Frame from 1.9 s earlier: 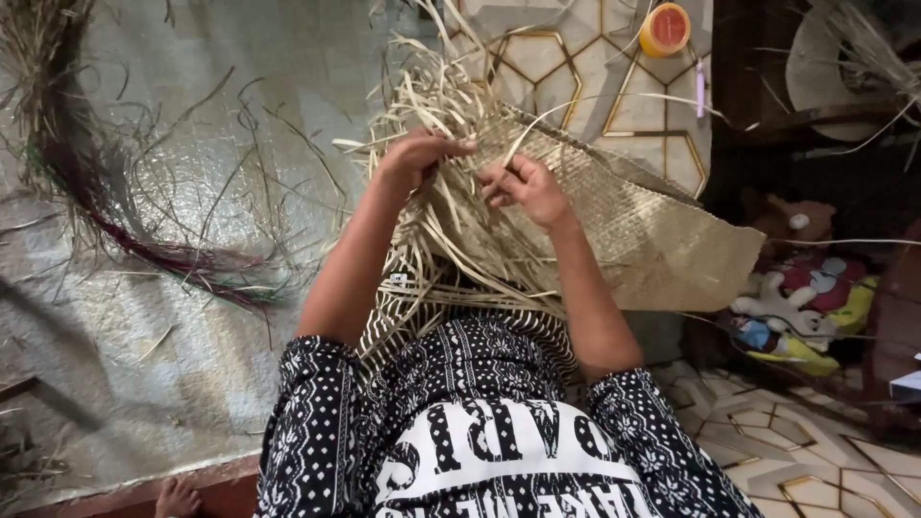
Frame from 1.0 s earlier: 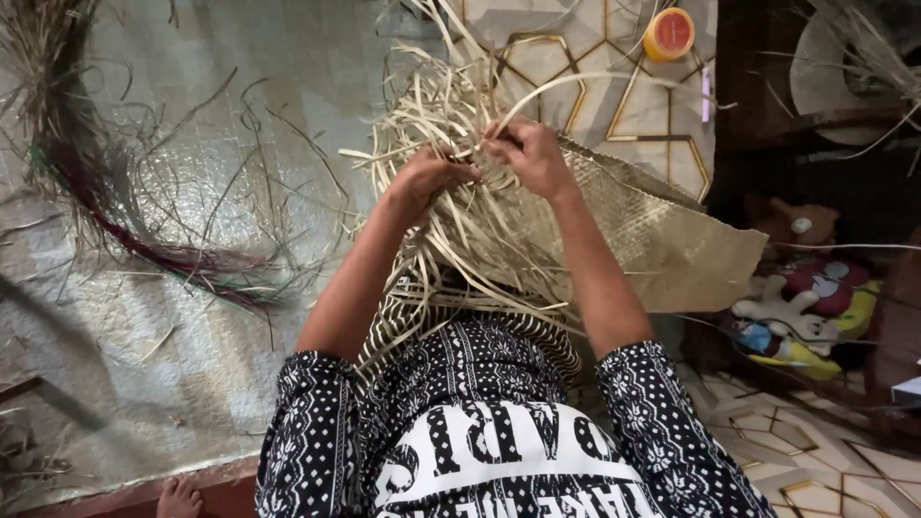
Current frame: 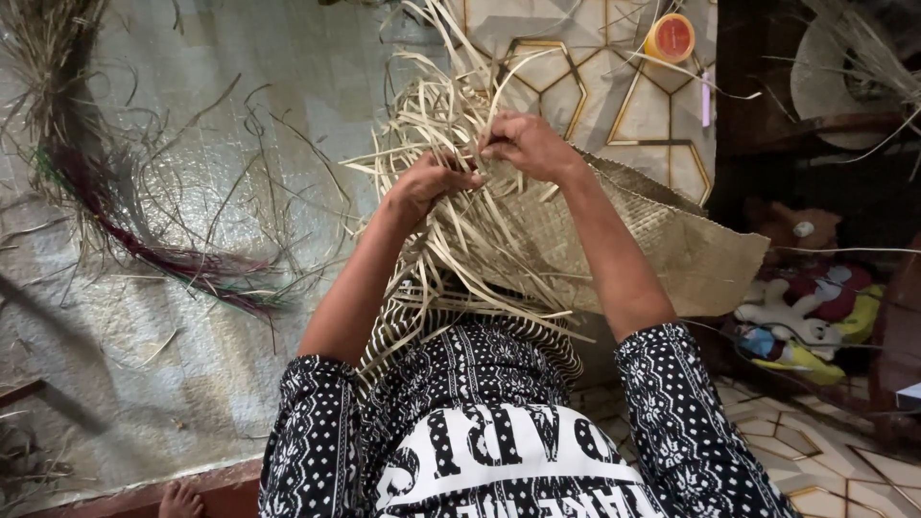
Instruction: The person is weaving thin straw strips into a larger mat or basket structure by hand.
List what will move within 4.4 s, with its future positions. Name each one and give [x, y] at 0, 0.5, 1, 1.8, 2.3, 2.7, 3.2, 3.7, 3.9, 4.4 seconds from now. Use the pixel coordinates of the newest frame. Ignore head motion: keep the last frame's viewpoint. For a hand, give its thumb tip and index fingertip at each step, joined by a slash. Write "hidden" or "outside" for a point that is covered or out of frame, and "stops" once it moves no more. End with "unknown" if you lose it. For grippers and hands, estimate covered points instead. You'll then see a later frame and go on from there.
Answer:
long thin straw strip: [538, 53] [536, 51] [520, 50] [510, 51] [526, 58] [518, 61] [526, 60] [538, 62] [534, 61] [525, 59]
left hand: [476, 184]/[471, 172] [481, 183]/[472, 175] [487, 188]/[470, 181] [492, 190]/[468, 183] [493, 198]/[469, 190] [493, 202]/[471, 190] [497, 202]/[483, 188] [502, 202]/[487, 192] [498, 201]/[479, 193] [499, 182]/[488, 182]
right hand: [483, 157]/[492, 155] [483, 158]/[494, 158] [493, 165]/[496, 159] [496, 166]/[498, 161] [497, 177]/[498, 171] [502, 176]/[505, 167] [503, 176]/[508, 163] [509, 181]/[517, 171] [507, 178]/[514, 170] [510, 165]/[513, 156]

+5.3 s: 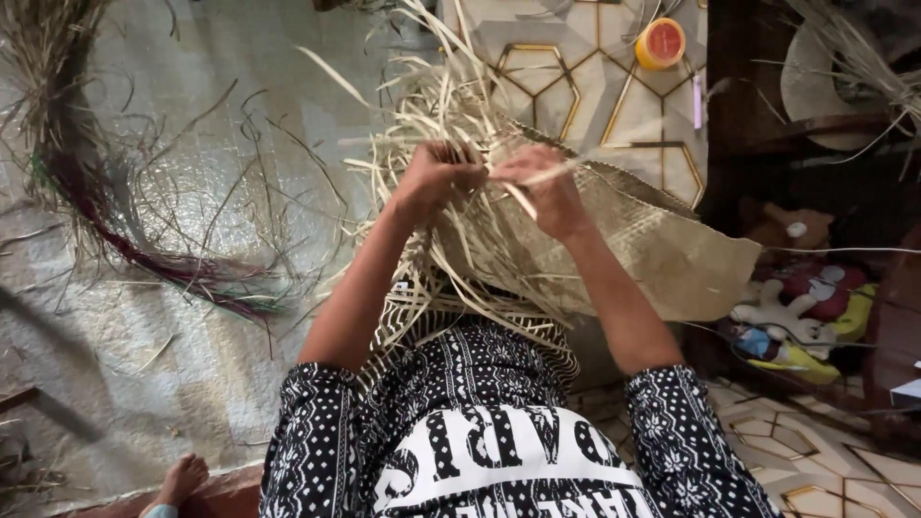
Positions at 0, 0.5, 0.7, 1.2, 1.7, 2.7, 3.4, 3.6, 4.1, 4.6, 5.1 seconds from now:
long thin straw strip: [578, 161] [557, 167] [563, 75] [544, 67] [585, 128] hidden hidden hidden hidden hidden hidden
left hand: [489, 171]/[475, 172] [497, 165]/[487, 176] [499, 175]/[489, 184] [495, 186]/[487, 189] [493, 171]/[480, 185] [498, 171]/[481, 176] [493, 185]/[491, 180] [492, 179]/[487, 177] [481, 175]/[476, 162] [504, 189]/[482, 176] [498, 171]/[470, 148]
right hand: [498, 187]/[492, 176] [505, 168]/[505, 165] [495, 151]/[505, 143] [501, 168]/[509, 160] [494, 178]/[504, 171] [507, 163]/[499, 160] [504, 190]/[501, 175] [506, 193]/[505, 183] [503, 174]/[499, 161] [493, 171]/[492, 163] [495, 173]/[495, 165]

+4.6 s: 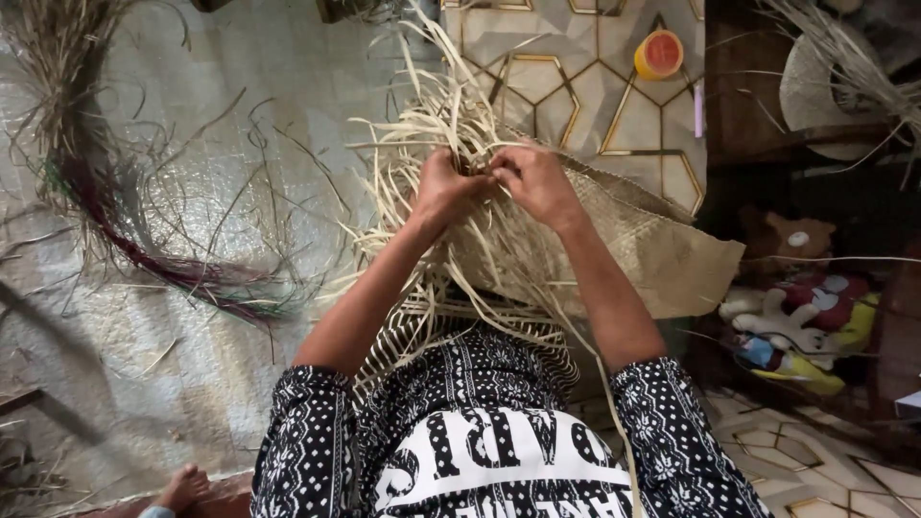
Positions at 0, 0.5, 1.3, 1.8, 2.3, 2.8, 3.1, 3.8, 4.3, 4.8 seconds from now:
left hand: [505, 193]/[484, 180] [500, 175]/[472, 153] [473, 137]/[462, 171] [444, 195]/[453, 196] [448, 206]/[459, 202] [465, 203]/[465, 203] [473, 203]/[476, 204] [476, 201]/[478, 198] [471, 199]/[472, 193] [471, 195]/[476, 187]
right hand: [495, 176]/[494, 168] [497, 177]/[497, 170] [494, 150]/[490, 152] [478, 168]/[474, 165] [453, 178]/[455, 170] [472, 204]/[475, 206] [483, 215]/[489, 209] [481, 206]/[481, 211] [478, 178]/[477, 183] [483, 185]/[486, 180]

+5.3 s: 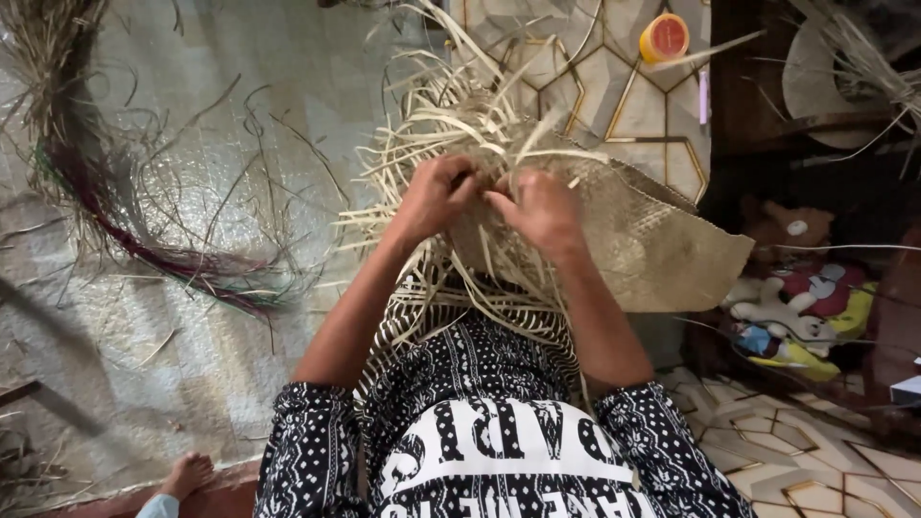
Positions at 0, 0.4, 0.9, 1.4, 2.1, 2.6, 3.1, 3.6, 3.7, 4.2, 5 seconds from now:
left hand: [481, 183]/[481, 185] [479, 192]/[483, 180] [477, 181]/[483, 181] [489, 178]/[491, 180] [485, 188]/[488, 181] [484, 180]/[486, 187] [496, 198]/[492, 193] [491, 199]/[489, 200] [490, 194]/[487, 197] [512, 177]/[497, 194] [507, 179]/[502, 189]
right hand: [499, 206]/[509, 204] [486, 164]/[486, 164] [487, 193]/[492, 182] [497, 194]/[508, 195] [482, 172]/[492, 154] [497, 186]/[508, 176] [498, 180]/[514, 195] [490, 159]/[502, 156] [505, 165]/[527, 100] [515, 194]/[535, 190] [521, 200]/[540, 210]

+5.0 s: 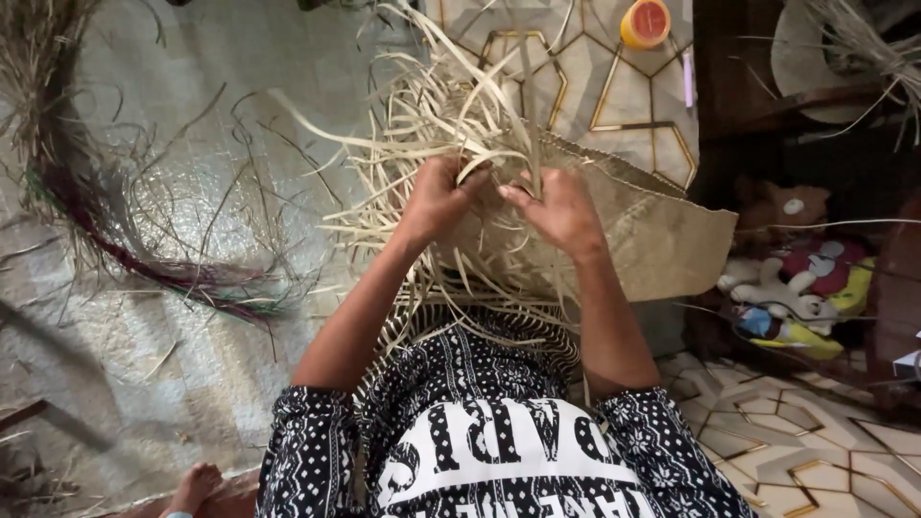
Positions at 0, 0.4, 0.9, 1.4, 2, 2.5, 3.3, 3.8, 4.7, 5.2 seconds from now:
left hand: [493, 178]/[489, 189] [506, 180]/[486, 194] [502, 172]/[498, 187] [490, 174]/[487, 175] [485, 181]/[484, 182] [491, 185]/[485, 182] [492, 177]/[479, 177] [489, 170]/[493, 174] [490, 163]/[490, 163] [484, 170]/[487, 152]
right hand: [508, 198]/[528, 208] [508, 204]/[516, 201] [504, 165]/[506, 170] [493, 177]/[501, 172] [485, 165]/[494, 167] [492, 158]/[499, 152] [497, 166]/[502, 169] [480, 158]/[492, 154] [567, 262]/[595, 226] [454, 263]/[478, 179]

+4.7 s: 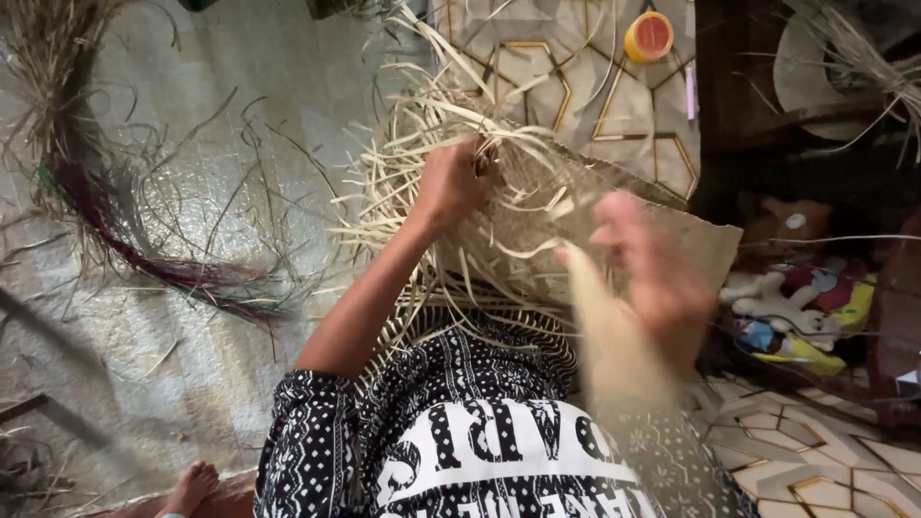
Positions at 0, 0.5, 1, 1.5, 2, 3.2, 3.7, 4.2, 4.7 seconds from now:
left hand: [494, 165]/[495, 165] [489, 173]/[492, 154] [438, 89]/[441, 87] [329, 120]/[333, 129] [486, 181]/[473, 195] [483, 213]/[485, 204] [486, 206]/[489, 188] [489, 209]/[483, 182] [490, 200]/[492, 196]
right hand: [570, 261]/[599, 226] [458, 263]/[483, 181] [513, 233]/[515, 201] [510, 238]/[511, 191] [531, 279]/[527, 240] [517, 165]/[497, 153] [497, 191]/[495, 170] [501, 185]/[496, 168] [503, 175]/[499, 171]

